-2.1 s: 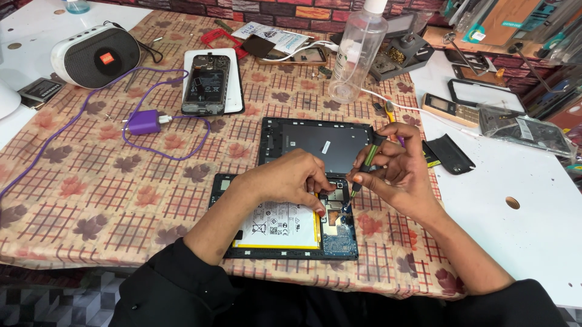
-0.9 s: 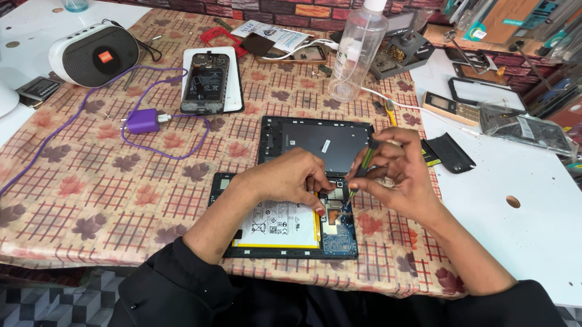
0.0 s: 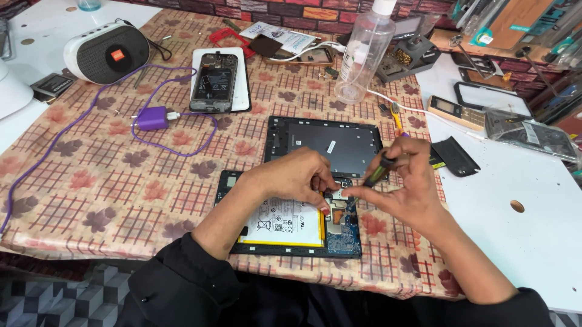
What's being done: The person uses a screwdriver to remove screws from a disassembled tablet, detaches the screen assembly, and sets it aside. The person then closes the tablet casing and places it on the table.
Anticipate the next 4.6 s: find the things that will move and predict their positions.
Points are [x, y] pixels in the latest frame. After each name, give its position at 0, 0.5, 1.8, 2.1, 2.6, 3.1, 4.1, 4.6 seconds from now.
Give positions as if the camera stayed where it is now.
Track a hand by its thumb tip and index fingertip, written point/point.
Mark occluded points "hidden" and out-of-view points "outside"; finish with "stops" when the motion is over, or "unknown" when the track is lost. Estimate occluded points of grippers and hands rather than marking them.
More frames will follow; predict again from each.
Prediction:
black and green precision screwdriver: [375, 175] [366, 181] [379, 143] [383, 140] [381, 141] [382, 141] [369, 182] [368, 182]
left hand: [324, 213]/[331, 190] [324, 212]/[331, 191] [317, 152]/[325, 150] [331, 176]/[336, 163] [333, 176]/[334, 169] [331, 172]/[333, 166] [331, 204]/[338, 185] [328, 202]/[339, 185]
right hand: [356, 187]/[391, 148] [361, 193]/[380, 163] [373, 151]/[409, 128] [378, 147]/[417, 125] [376, 147]/[414, 126] [378, 149]/[417, 126] [366, 192]/[389, 150] [364, 193]/[385, 152]

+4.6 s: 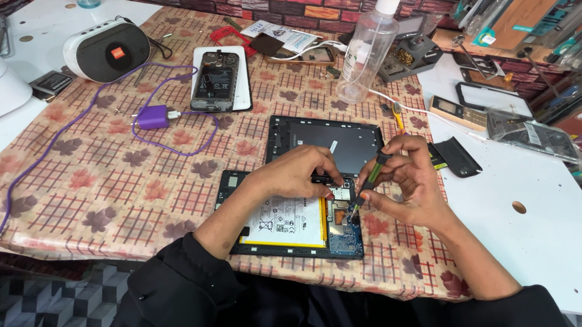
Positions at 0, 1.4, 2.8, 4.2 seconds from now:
black and green precision screwdriver: [369, 183] [368, 188] [370, 196] [373, 145]
left hand: [329, 202]/[339, 185] [329, 201]/[338, 182] [328, 201]/[337, 180] [324, 170]/[322, 167]
right hand: [365, 193]/[387, 152] [357, 207]/[388, 164] [369, 206]/[389, 179] [366, 155]/[404, 129]

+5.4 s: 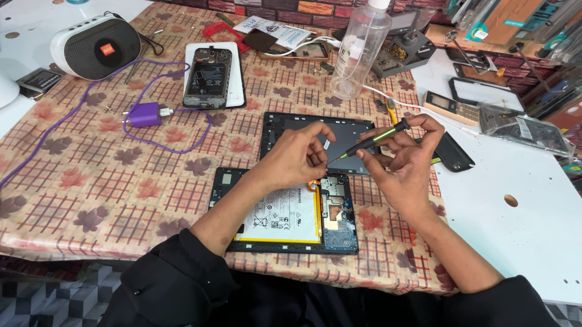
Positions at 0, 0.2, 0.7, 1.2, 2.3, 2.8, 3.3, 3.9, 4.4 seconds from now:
black and green precision screwdriver: [372, 141] [371, 142] [369, 145] [367, 146] [386, 137] [387, 138] [383, 141] stops
left hand: [323, 172]/[330, 144] [324, 175]/[333, 146] [323, 176]/[335, 146] [325, 177]/[336, 144] [330, 157]/[330, 127] [330, 157]/[328, 133] [329, 157]/[324, 133] [328, 160]/[323, 136] [326, 161]/[321, 137]
right hand: [363, 152]/[403, 124] [364, 153]/[403, 126] [362, 158]/[402, 129] [360, 160]/[400, 130] [375, 148]/[425, 130] [374, 149]/[427, 133] [372, 151]/[423, 136] [369, 153]/[417, 132] [368, 153]/[415, 132]

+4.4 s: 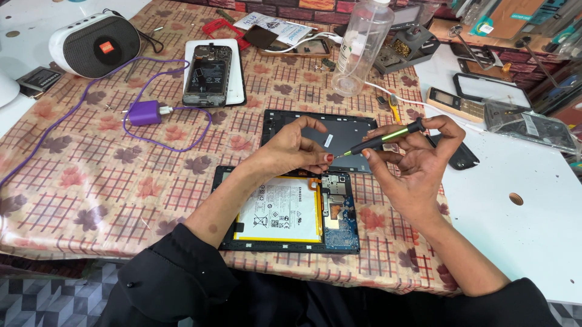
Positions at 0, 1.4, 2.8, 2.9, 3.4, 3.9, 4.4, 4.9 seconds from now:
black and green precision screwdriver: [382, 139] [372, 177] [385, 231] [372, 218] [367, 217] [366, 211] [370, 217] [351, 198]
left hand: [328, 159]/[323, 135] [332, 195]/[339, 161] [331, 174]/[336, 162] [331, 173]/[335, 162] [332, 173]/[337, 162] [327, 160]/[331, 153] [308, 139]/[309, 134] [292, 114]/[292, 106]
right hand: [371, 150]/[418, 129] [374, 193]/[389, 143] [381, 241]/[394, 217] [370, 235]/[392, 200] [369, 243]/[379, 201] [361, 238]/[382, 189] [370, 235]/[382, 198] [351, 228]/[356, 173]

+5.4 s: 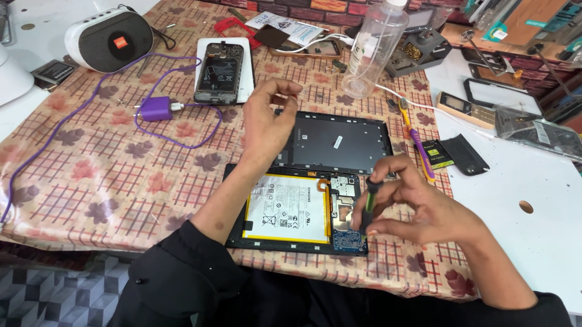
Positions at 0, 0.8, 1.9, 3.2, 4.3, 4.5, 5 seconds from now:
black and green precision screwdriver: [368, 205] [366, 146] [374, 145] [382, 143] [377, 147] stops
left hand: [291, 100]/[296, 91] [309, 142]/[313, 136] [318, 149]/[318, 142] [328, 180]/[331, 173] [324, 170]/[323, 168] [324, 169]/[323, 167] [316, 150]/[319, 143]
right hand: [371, 229]/[373, 181] [362, 154]/[397, 137] [372, 151]/[408, 129] [380, 149]/[415, 124] [374, 155]/[409, 128] stops

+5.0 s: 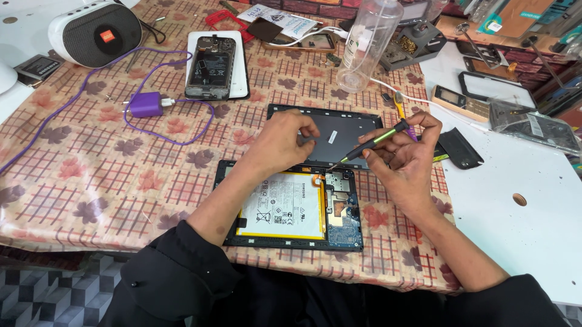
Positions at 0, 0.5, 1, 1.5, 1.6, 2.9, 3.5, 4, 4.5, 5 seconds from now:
black and green precision screwdriver: [371, 143] [378, 140] [377, 140] [377, 141] [377, 142] [377, 142] [367, 144] [350, 148] [342, 142] [345, 141]
left hand: [311, 145]/[314, 138] [323, 174]/[322, 165] [325, 174]/[325, 167] [325, 176]/[323, 169] [323, 176]/[322, 169] [322, 166]/[327, 160] [319, 169]/[322, 165] [314, 159]/[322, 155] [312, 145]/[319, 141] [308, 143]/[311, 137]
right hand: [368, 152]/[404, 124] [374, 149]/[411, 123] [372, 150]/[411, 123] [372, 150]/[412, 124] [371, 151]/[410, 124] [371, 152]/[411, 126] [365, 156]/[399, 127] [348, 160]/[369, 129] [333, 146]/[361, 114] [335, 143]/[368, 111]

